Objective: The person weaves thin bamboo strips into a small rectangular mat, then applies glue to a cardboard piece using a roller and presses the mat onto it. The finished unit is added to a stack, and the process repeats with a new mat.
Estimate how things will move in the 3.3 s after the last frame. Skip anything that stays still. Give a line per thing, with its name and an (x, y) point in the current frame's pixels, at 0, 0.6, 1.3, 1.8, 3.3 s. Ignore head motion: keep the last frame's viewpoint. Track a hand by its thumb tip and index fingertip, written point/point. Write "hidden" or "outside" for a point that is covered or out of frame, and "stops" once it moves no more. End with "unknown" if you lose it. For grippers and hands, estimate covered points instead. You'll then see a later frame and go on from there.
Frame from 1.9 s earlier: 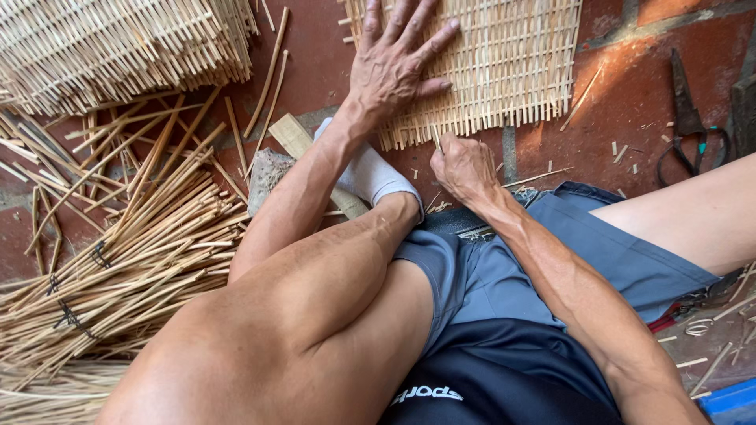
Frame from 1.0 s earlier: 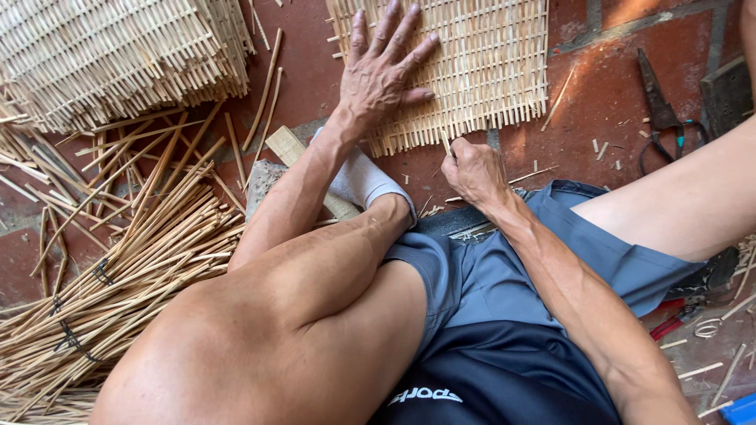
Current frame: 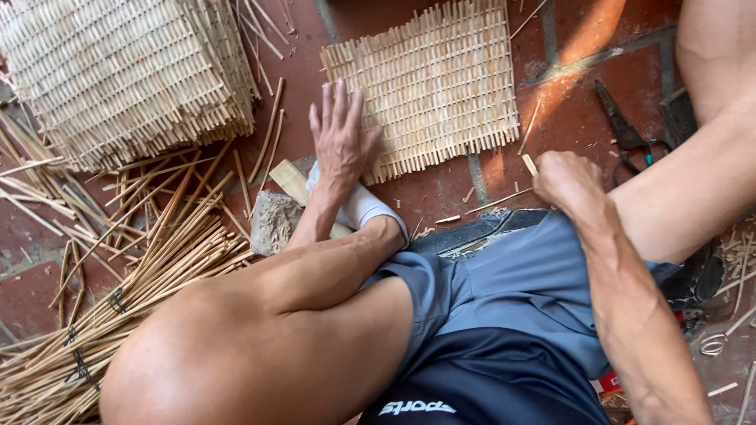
left hand: (381, 125)/(356, 84) (379, 146)/(347, 103) (431, 151)/(420, 92) (431, 150)/(422, 94) (450, 146)/(433, 94)
right hand: (536, 170)/(542, 173) (521, 75)/(513, 62) (472, 133)/(473, 141) (469, 131)/(471, 148) (532, 57)/(528, 49)

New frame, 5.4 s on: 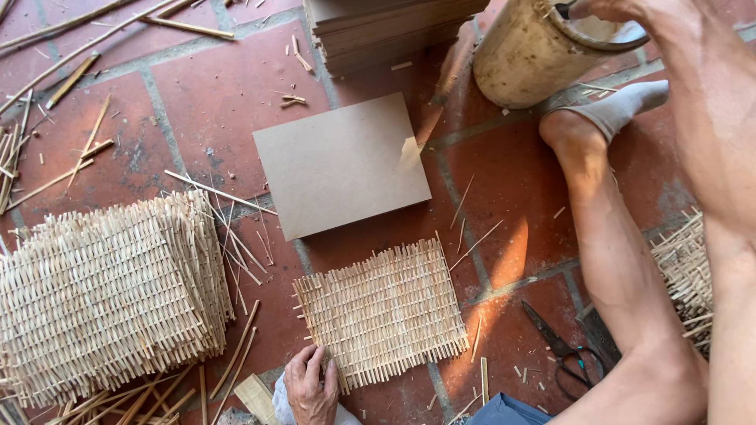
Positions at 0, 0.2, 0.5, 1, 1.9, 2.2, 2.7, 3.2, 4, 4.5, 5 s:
glue roller with black handle: hidden outside (631, 12) (625, 30) (623, 20) outside (636, 9) (491, 89) (422, 132) (375, 132) (346, 153)
left hand: (331, 363)/(319, 346) (330, 357)/(318, 340) (327, 350)/(317, 334) (324, 348)/(313, 333) (329, 342)/(320, 329) (330, 337)/(320, 323) (332, 341)/(323, 327) (340, 343)/(333, 330) (346, 351)/(336, 337) (406, 297)/(401, 259) (353, 379)/(347, 374)

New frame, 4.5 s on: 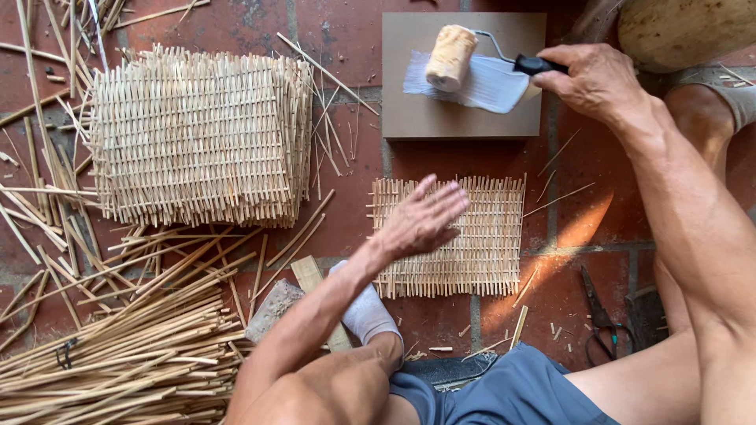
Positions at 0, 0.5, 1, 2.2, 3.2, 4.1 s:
glue roller with black handle: (490, 59) (448, 75) (440, 70) (476, 89) (512, 41) (559, 46)
left hand: (460, 235)/(468, 198) (387, 294)/(384, 287) (396, 286)/(393, 283) (391, 286)/(389, 280) (386, 290)/(385, 283) (386, 291)/(384, 283)
right hand: (533, 79)/(534, 58) (505, 86)/(502, 63) (465, 110)/(479, 110) (519, 101)/(520, 86) (562, 40)/(557, 33) (592, 72)/(605, 51)

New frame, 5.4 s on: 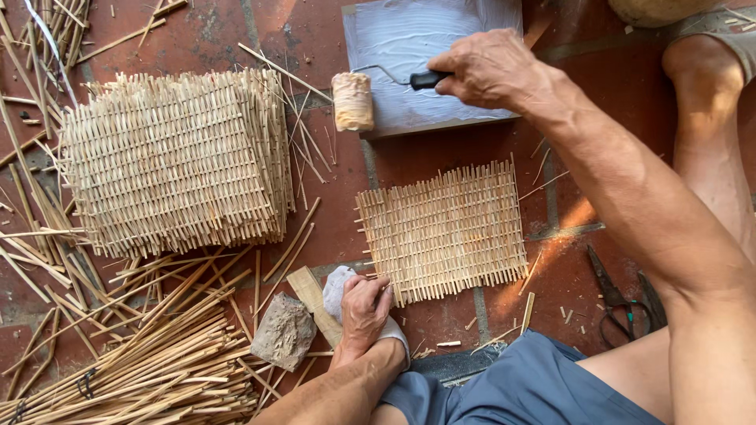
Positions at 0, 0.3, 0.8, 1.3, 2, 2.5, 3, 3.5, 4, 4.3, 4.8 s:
glue roller with black handle: (392, 87) (551, 81) (395, 103) (603, 100) (407, 23) outside outside outside (489, 13) (374, 46) (599, 36)
right hand: (447, 86)/(447, 77) (605, 92)/(604, 66) (450, 102)/(440, 84) (658, 124)/(667, 104) (465, 19)/(460, 2) outside outside (648, 4)/outside (545, 10)/outside (418, 33)/(408, 14) (663, 37)/(666, 15)

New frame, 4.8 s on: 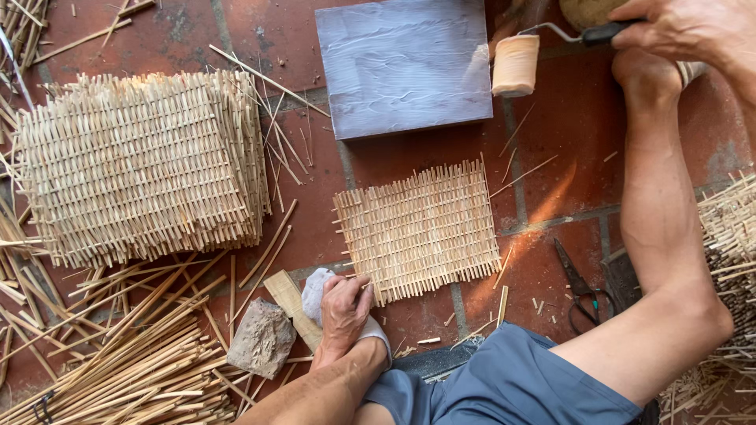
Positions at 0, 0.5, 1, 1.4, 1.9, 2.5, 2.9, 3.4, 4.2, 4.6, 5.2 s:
small woven bamboo mat: (417, 231) (417, 231) (417, 231) (417, 231) (417, 231) (415, 208) (422, 213) stops
glue roller with black handle: (558, 45) (397, 88) (516, 93) outside hidden hidden hidden hidden hidden hidden hidden
rectangular cardboard sheet: (404, 66) (404, 66) (404, 66) (404, 66) (404, 66) (404, 66) (404, 66) (406, 66) (413, 74) (433, 143) (415, 214)
left hand: (371, 287)/(368, 279) (374, 286)/(370, 279) (368, 285)/(366, 278) (355, 274)/(352, 266) (351, 266)/(343, 249) (335, 230)/(335, 215) (302, 92)/(305, 120) (312, 44)/(323, 97) (282, 39)/(304, 75) (253, 126)/(269, 113) (327, 242)/(318, 216)
right hand: (613, 47)/(614, 27) (447, 83)/(437, 65) (570, 100)/(568, 76) (752, 69)/outside unknown

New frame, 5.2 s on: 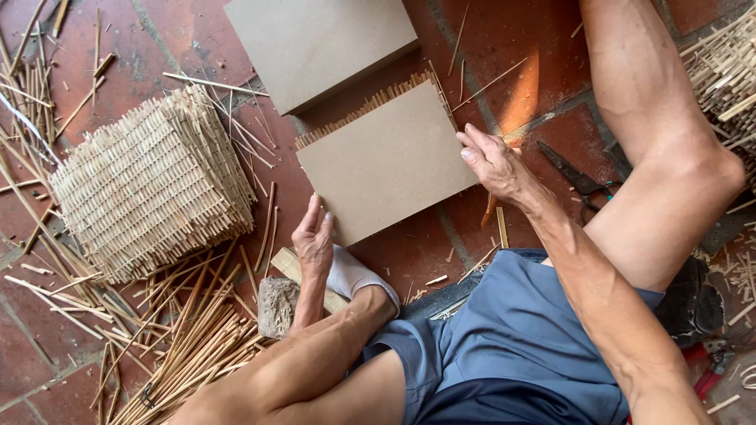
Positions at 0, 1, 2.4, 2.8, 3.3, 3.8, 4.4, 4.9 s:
rectangular cardboard sheet: (387, 162) (394, 152) (407, 144) (410, 144) (406, 149) (396, 152) stops
left hand: (331, 216)/(316, 195) (327, 205)/(329, 186) (339, 192)/(344, 166) (343, 190)/(350, 170) (368, 191)/(351, 173) (406, 203)/(393, 163) stops
right hand: (466, 149)/(470, 127) (494, 150)/(477, 116) (470, 142)/(484, 136) (476, 143)/(495, 147) (469, 152)/(477, 131) (493, 127)/(491, 113) (465, 136)/(472, 125) (467, 138)/(476, 125)

